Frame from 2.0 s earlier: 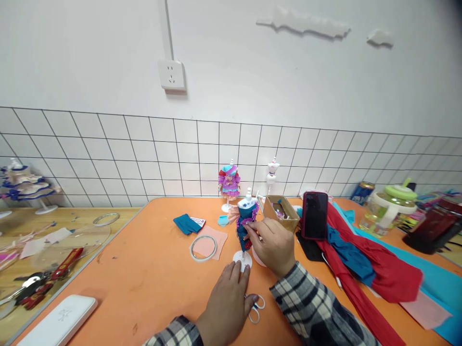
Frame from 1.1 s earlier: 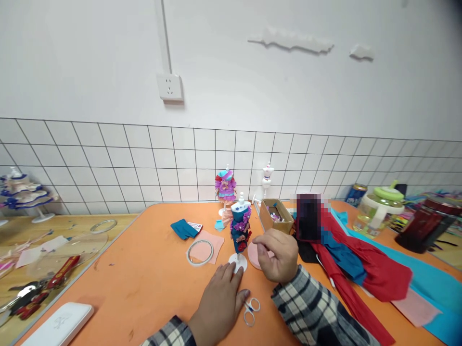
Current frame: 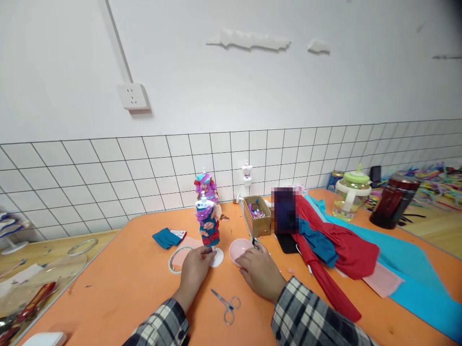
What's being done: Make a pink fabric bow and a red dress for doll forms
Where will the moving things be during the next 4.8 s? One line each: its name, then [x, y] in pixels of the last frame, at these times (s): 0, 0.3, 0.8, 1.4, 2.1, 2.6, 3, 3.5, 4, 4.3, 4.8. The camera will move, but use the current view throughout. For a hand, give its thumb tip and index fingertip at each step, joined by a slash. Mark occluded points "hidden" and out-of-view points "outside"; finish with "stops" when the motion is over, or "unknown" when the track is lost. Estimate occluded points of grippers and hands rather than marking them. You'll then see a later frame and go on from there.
doll form in teal decorated dress: [209, 225] [205, 227] [208, 226] [205, 229] [214, 224] [224, 205] [232, 190] [229, 191] [224, 189] stops
small pink dish: [239, 251] [239, 251] [239, 251] [239, 251] [239, 251] [239, 251] [239, 251] [239, 251] [239, 251] [229, 231] [223, 257]
left hand: [212, 253]/[212, 256] [208, 255]/[211, 259] [211, 257]/[215, 260] [219, 263]/[224, 263] [217, 259]/[222, 259] [224, 272]/[226, 254] [235, 282]/[235, 266] [237, 284]/[236, 266] [234, 279]/[235, 265] [226, 270]/[228, 261] [225, 272]/[215, 240]
right hand: [241, 270]/[236, 266] [242, 275]/[240, 276] [239, 272]/[238, 269] [242, 269]/[243, 267] [220, 252]/[217, 253] [225, 224]/[230, 225] [230, 206]/[234, 207] [229, 207]/[232, 208] [226, 217]/[229, 218] [228, 242]/[228, 245] [225, 271]/[224, 277]

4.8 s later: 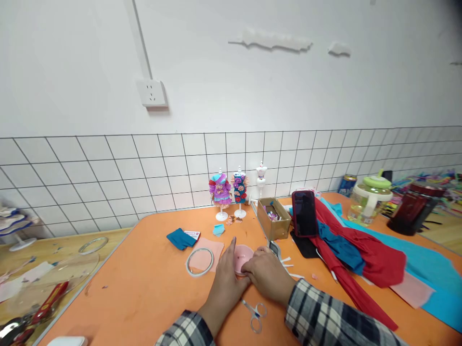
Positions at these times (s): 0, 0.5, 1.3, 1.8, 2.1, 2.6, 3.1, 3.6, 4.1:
bare white doll form: [261, 179] [261, 179] [257, 179] [272, 157] [232, 195] [202, 244] [224, 224] [236, 213] [235, 213]
small pink dish: [243, 259] [242, 255] [244, 259] [244, 259] [244, 260] [243, 261] [259, 248] stops
left hand: [247, 274]/[235, 241] [245, 272]/[234, 241] [246, 274]/[235, 246] [251, 272]/[231, 238] [220, 264]/[197, 243] [212, 261]/[217, 254] [231, 236]/[229, 232] [241, 238]/[240, 236] [235, 241]/[236, 237]
right hand: [248, 274]/[246, 280] [250, 215]/[250, 214] [253, 174]/[258, 162] [268, 153]/[269, 135] [230, 189]/[225, 157] [250, 278]/[236, 252] [269, 260]/[258, 261] [267, 262]/[257, 254] [245, 270]/[235, 267]

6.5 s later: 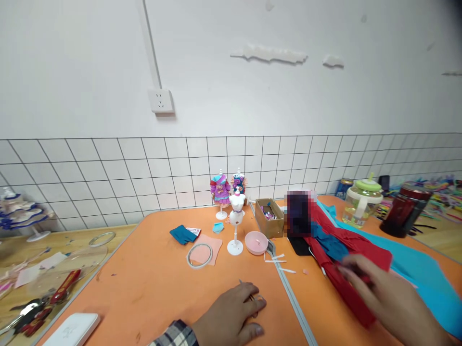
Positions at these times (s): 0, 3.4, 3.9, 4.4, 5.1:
long red fabric strip: [345, 286] [345, 286] [345, 286] [345, 286] [342, 260]
dark teal cloth: [331, 244] [352, 223] [361, 217] [370, 210] [400, 237]
large red cloth: [363, 248] [354, 240] [356, 237] [358, 235] [374, 250]
left hand: [263, 340]/[268, 307] [262, 334]/[267, 308] stops

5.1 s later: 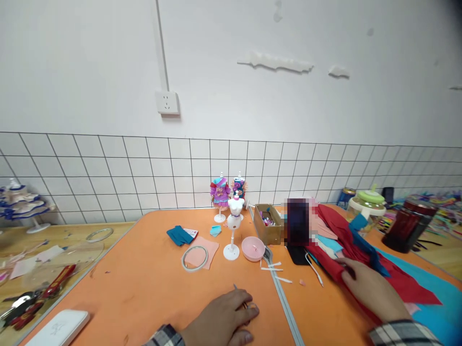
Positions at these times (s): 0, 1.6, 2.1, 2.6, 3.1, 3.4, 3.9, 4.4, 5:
small white-handled scissors: [237, 288] [237, 288] [237, 288] [237, 288] [247, 298] [250, 300] [243, 288] [248, 280] [255, 281]
long red fabric strip: [339, 272] [207, 287] [198, 296] [195, 300] [210, 285] [201, 285] [198, 277] [203, 279] [189, 295]
left hand: [252, 343]/[261, 316] [204, 285]/[207, 274] [209, 297]/[212, 273] [206, 287]/[208, 283] [218, 279]/[216, 263] [204, 279]/[204, 276] [203, 274]/[205, 271] [210, 279]/[209, 263] [197, 287]/[194, 292]

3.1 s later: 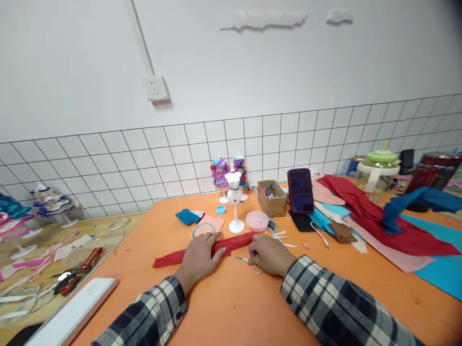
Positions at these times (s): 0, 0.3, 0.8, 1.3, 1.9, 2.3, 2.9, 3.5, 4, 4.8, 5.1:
small white-handled scissors: [250, 260] [254, 262] [246, 251] [248, 242] [258, 246] [267, 244] [254, 251] [250, 252] [240, 278] stops
long red fabric strip: [212, 248] [204, 249] [200, 241] [204, 244] [193, 258] [197, 252] [204, 257] [200, 246] [210, 258] [219, 259] [219, 258]
left hand: [222, 248]/[220, 235] [209, 248]/[210, 246] [208, 244]/[210, 241] [214, 247]/[213, 235] [202, 254]/[200, 259] [208, 265]/[208, 237] [210, 258]/[207, 260] [208, 243]/[207, 246] [223, 254]/[221, 263] [230, 261]/[226, 274] [230, 261]/[224, 275]
right hand: [249, 262]/[254, 259] [261, 268]/[256, 258] [246, 263]/[243, 257] [242, 245]/[244, 247] [266, 256]/[261, 245] [272, 257]/[270, 251] [253, 257]/[249, 253] [251, 264]/[245, 263] [236, 293]/[237, 293] stops

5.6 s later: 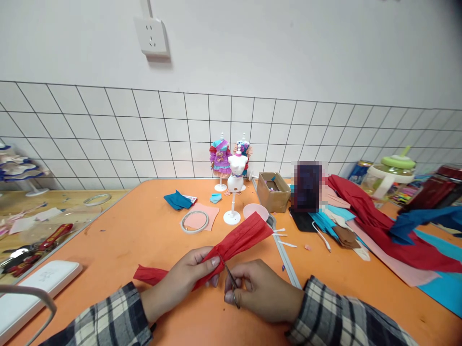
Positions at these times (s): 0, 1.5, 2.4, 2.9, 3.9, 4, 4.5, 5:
small white-handled scissors: [232, 282] [231, 278] [231, 280] [232, 282] [235, 292] [236, 293] [248, 257] [255, 239]
long red fabric strip: [214, 259] [216, 263] [214, 272] [210, 281] [207, 284] [208, 285] [191, 273] [200, 281]
short red fabric piece: hidden hidden hidden hidden hidden hidden [221, 251] [246, 245]
left hand: [224, 262]/[217, 278] [222, 258]/[218, 275] [226, 264]/[220, 278] [226, 269]/[219, 283] [225, 276]/[227, 278] [226, 281]/[227, 285] [223, 268]/[224, 272] [232, 313]/[238, 254]
right hand: [225, 303]/[227, 302] [226, 299]/[227, 301] [226, 302]/[226, 305] [229, 302]/[232, 307] [231, 322]/[231, 319] [234, 322]/[231, 324] [241, 264]/[237, 274] [244, 250]/[242, 247]

